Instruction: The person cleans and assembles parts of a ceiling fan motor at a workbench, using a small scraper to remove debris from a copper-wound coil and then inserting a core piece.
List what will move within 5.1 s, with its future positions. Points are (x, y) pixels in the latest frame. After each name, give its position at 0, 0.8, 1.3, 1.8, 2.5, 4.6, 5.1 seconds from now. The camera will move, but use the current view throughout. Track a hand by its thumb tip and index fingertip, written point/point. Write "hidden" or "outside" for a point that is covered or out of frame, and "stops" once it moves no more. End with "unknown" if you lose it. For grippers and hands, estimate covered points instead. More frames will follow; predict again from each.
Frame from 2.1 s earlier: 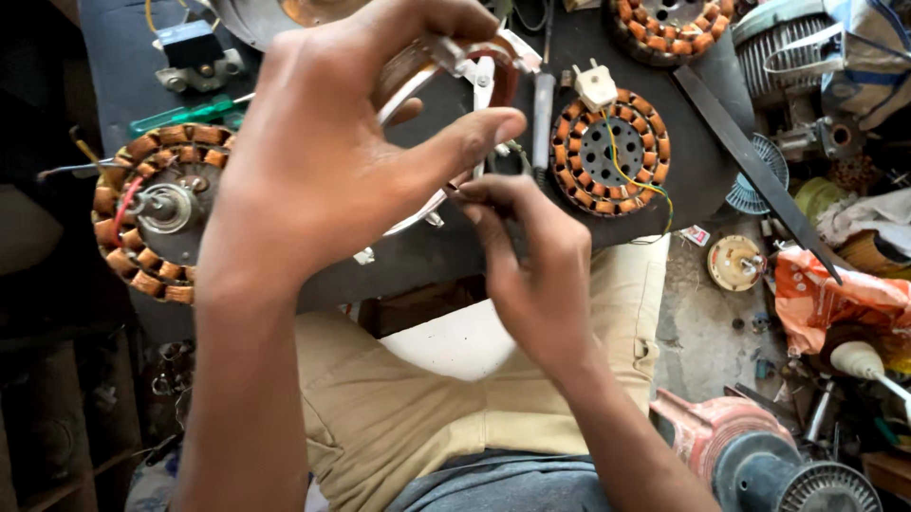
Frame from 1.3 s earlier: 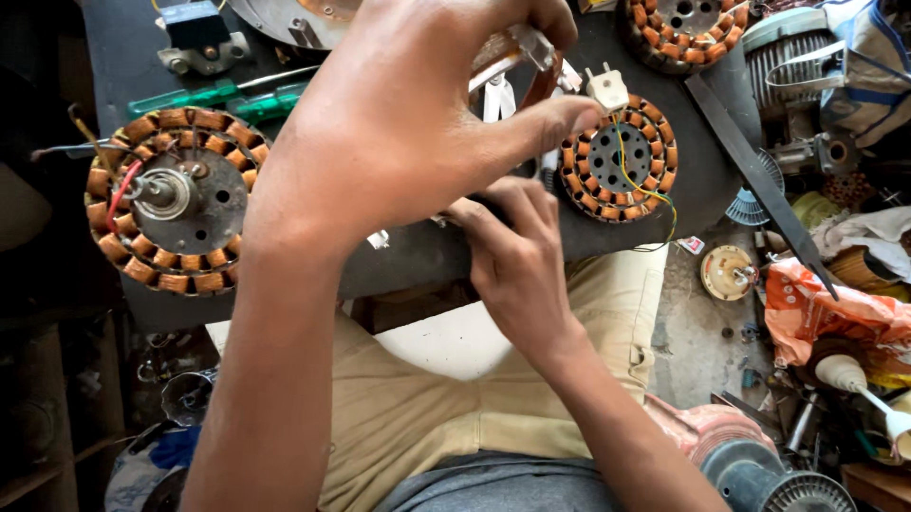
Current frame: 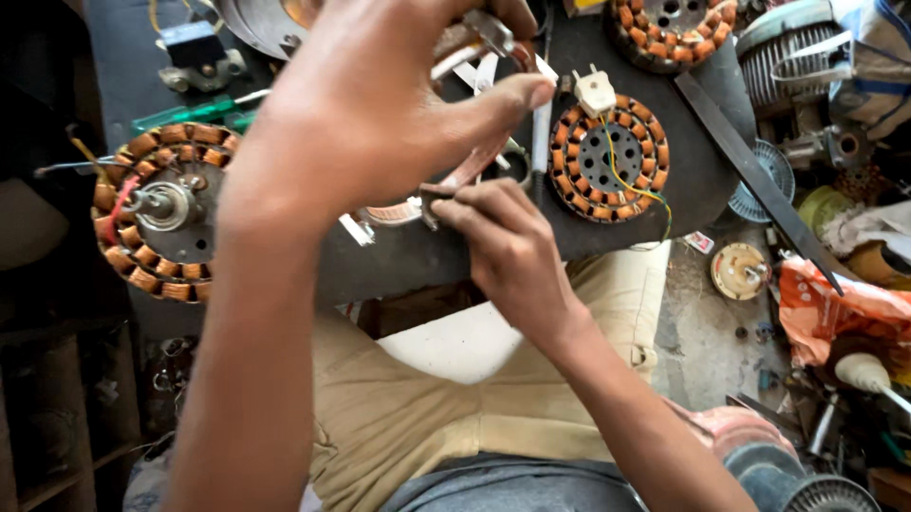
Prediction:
folded brown sandpaper piece: (433, 201) (406, 211) (440, 193) (429, 203) (520, 257) (402, 197) (404, 208)
left hand: (523, 96)/(499, 32) (543, 98)/(519, 28) (537, 94)/(517, 28) (536, 94)/(520, 33) (545, 94)/(528, 32) unknown
right hand: (476, 232)/(433, 199) (452, 249)/(409, 217) (478, 237)/(441, 193) (470, 245)/(433, 208) (551, 268)/(536, 224) (453, 238)/(410, 204) (456, 244)/(418, 216)

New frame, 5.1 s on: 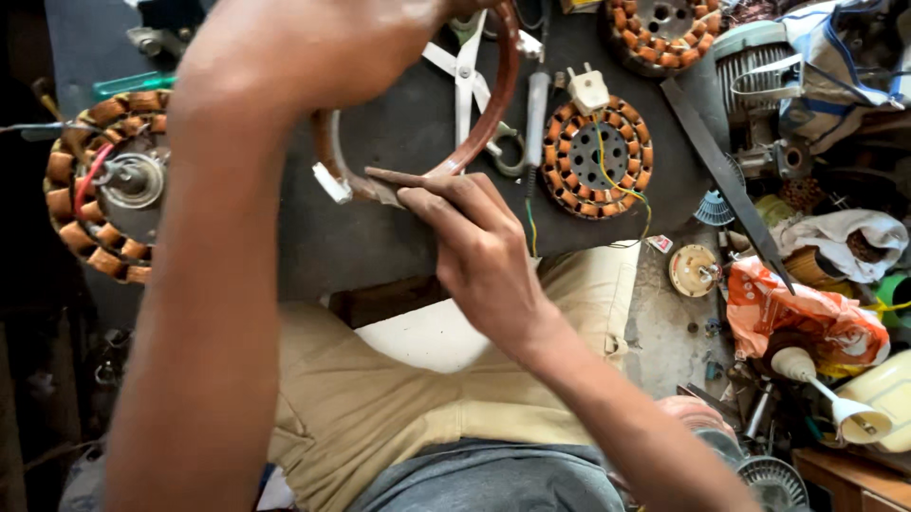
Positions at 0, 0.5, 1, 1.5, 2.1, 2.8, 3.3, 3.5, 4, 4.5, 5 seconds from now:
copper-colored rotor ring with white metal tabs: hidden hidden (427, 120) (350, 96) (314, 59) (358, 84) (351, 194) (381, 188) (413, 171) (434, 177) (437, 173)
folded brown sandpaper piece: (399, 183) (415, 163) (525, 220) (522, 229) (537, 216) (507, 248) (547, 286) (551, 285) (554, 293) (532, 259) (407, 247)
right hand: (450, 224)/(414, 192) (460, 195)/(438, 171) (525, 243)/(540, 210) (511, 254)/(526, 237) (514, 254)/(537, 223) (498, 275)/(513, 254) (532, 313)/(547, 289) (541, 314)/(555, 292) (544, 315)/(557, 299) (522, 278)/(534, 257) (434, 259)/(403, 219)

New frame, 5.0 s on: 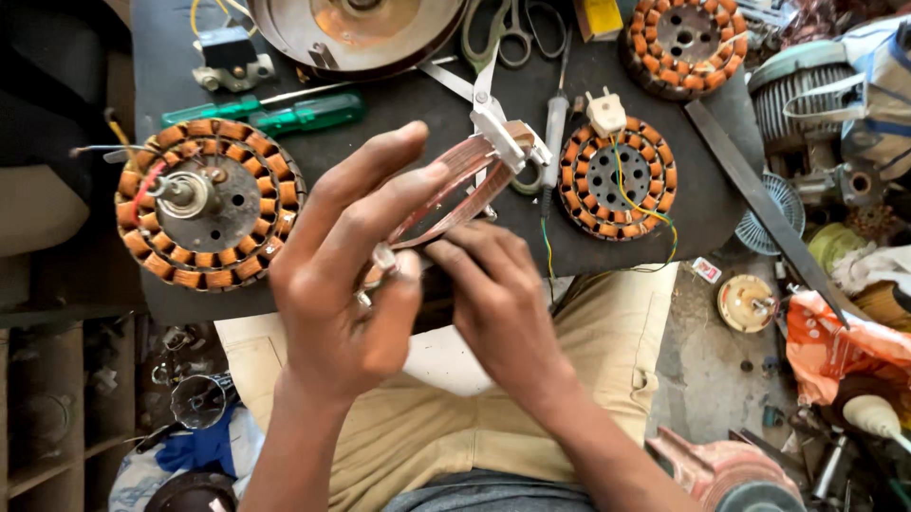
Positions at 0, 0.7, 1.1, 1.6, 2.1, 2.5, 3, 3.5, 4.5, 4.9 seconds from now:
copper-colored rotor ring with white metal tabs: (448, 199) (483, 192) (437, 186) (416, 205) (445, 173) (499, 210) (452, 171) (448, 164) (445, 177) (446, 172)
folded brown sandpaper piece: (431, 263) (520, 218) (401, 265) (543, 259) (535, 285) (473, 279) (399, 273) (433, 262) (432, 253) (429, 246)
left hand: (404, 253)/(430, 168) (491, 181)/(497, 122) (411, 190)/(396, 139) (455, 264)/(356, 150) (408, 248)/(339, 170) (475, 267)/(433, 173) (353, 146)/(378, 121) (374, 128)/(408, 119) (351, 148)/(403, 133) (347, 130)/(386, 132)
right hand: (457, 276)/(428, 237) (538, 242)/(526, 215) (444, 281)/(419, 249) (549, 274)/(550, 261) (546, 299)/(546, 282) (501, 263)/(487, 237) (447, 279)/(423, 253) (475, 269)/(449, 239) (480, 279)/(443, 246) (482, 274)/(450, 241)

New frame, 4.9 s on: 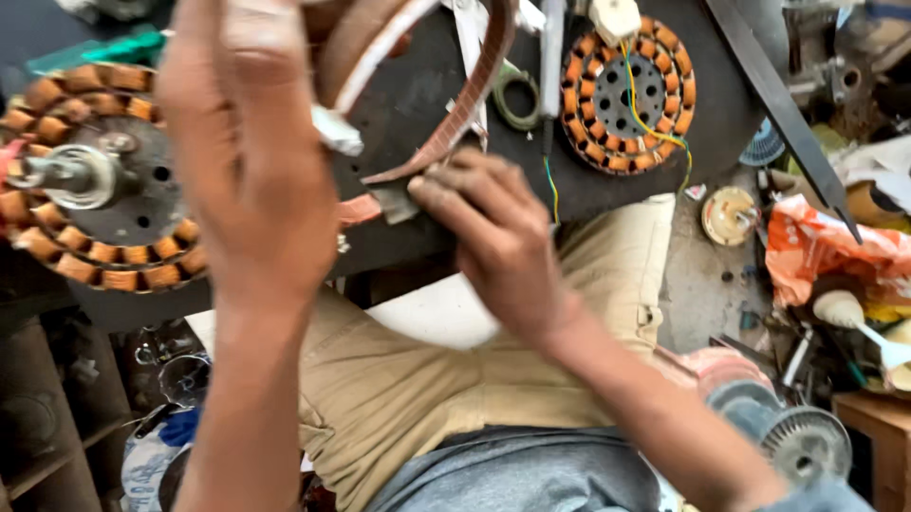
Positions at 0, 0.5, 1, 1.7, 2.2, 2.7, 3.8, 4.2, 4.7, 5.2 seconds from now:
copper-colored rotor ring with white metal tabs: (406, 85) (407, 68) (432, 56) (437, 58) outside outside (301, 1) (331, 41) outside (296, 4)
folded brown sandpaper piece: (396, 192) (454, 130) (403, 183) outside outside stops
left hand: (245, 20)/(313, 32) outside/(313, 41) outside/(372, 29) (311, 18)/(396, 52) outside/(384, 34) outside/(367, 26) outside outside outside (379, 43)/(355, 24)
right hand: (463, 221)/(420, 183) (516, 158)/(484, 124) (448, 215)/(407, 192) outside (584, 40)/outside outside outside outside outside outside

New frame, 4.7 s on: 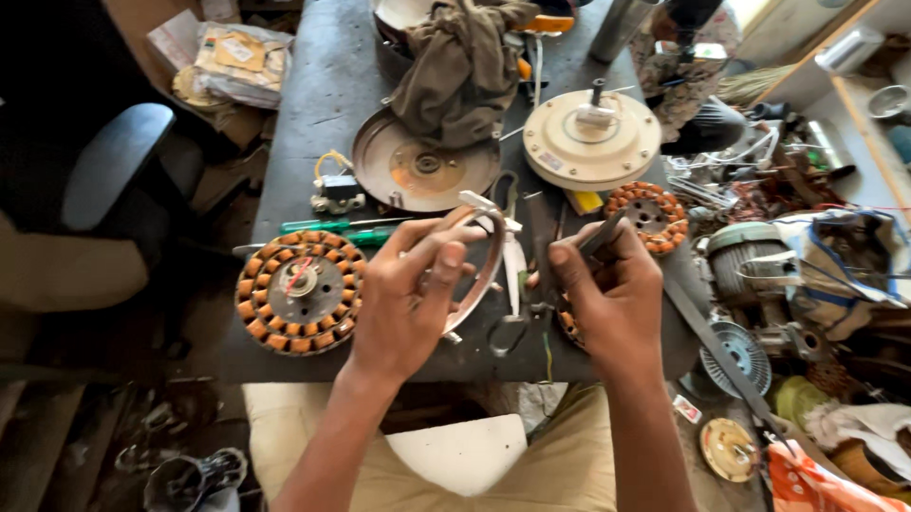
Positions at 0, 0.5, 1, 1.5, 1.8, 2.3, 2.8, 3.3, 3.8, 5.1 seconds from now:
copper-colored rotor ring with white metal tabs: (463, 270) (458, 272) (471, 265) (462, 278) (468, 279) (486, 328) (438, 321) (445, 317) (461, 311) (441, 329)
dark all-metal scissors: (548, 277) (501, 228) (511, 237) (566, 301) (529, 389) (486, 411) (469, 417) (482, 393) (458, 435) (485, 400)
left hand: (462, 250)/(474, 228) (491, 293)/(479, 282) (492, 292)/(484, 288) (446, 263)/(458, 239) (467, 281)/(458, 238) (464, 357)/(476, 309) (378, 377)/(360, 329) (392, 383)/(374, 343) (420, 365)/(412, 322) (417, 376)/(401, 334)
right hand: (555, 249)/(572, 247) (505, 192)/(545, 174) (490, 279)/(544, 182) (563, 326)/(559, 295) (510, 388)/(510, 376) (480, 417)/(479, 363) (472, 436)/(453, 371) (480, 414)/(466, 364) (473, 446)/(454, 400) (466, 383)/(463, 360)

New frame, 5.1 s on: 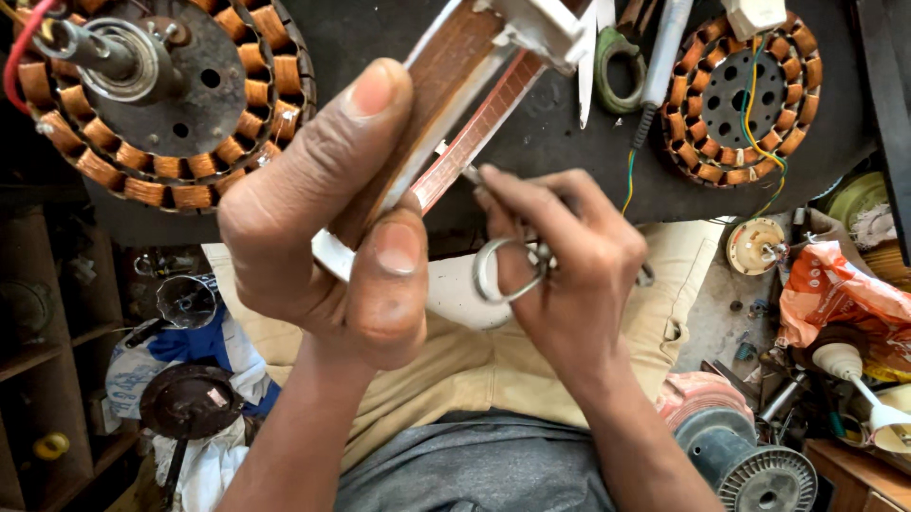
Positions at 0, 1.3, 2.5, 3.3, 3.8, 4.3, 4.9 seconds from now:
copper-colored rotor ring with white metal tabs: (448, 107) (503, 84) (521, 87) (474, 66) (447, 58) (461, 57) (465, 74)
dark all-metal scissors: (527, 245) (540, 242) (524, 218) (512, 246) (515, 241) (518, 228) (505, 273)
left hand: (394, 217)/(347, 117) (428, 212)/(386, 100) (464, 174)/(443, 62) (396, 206)/(339, 88) (344, 192)/(289, 78) (374, 206)/(322, 96) (365, 221)/(316, 114)
right hand: (491, 207)/(488, 168) (512, 210)/(498, 162) (495, 199)/(489, 166) (485, 213)/(480, 182) (482, 215)/(472, 183) (483, 218)/(475, 180) (494, 237)/(472, 180)

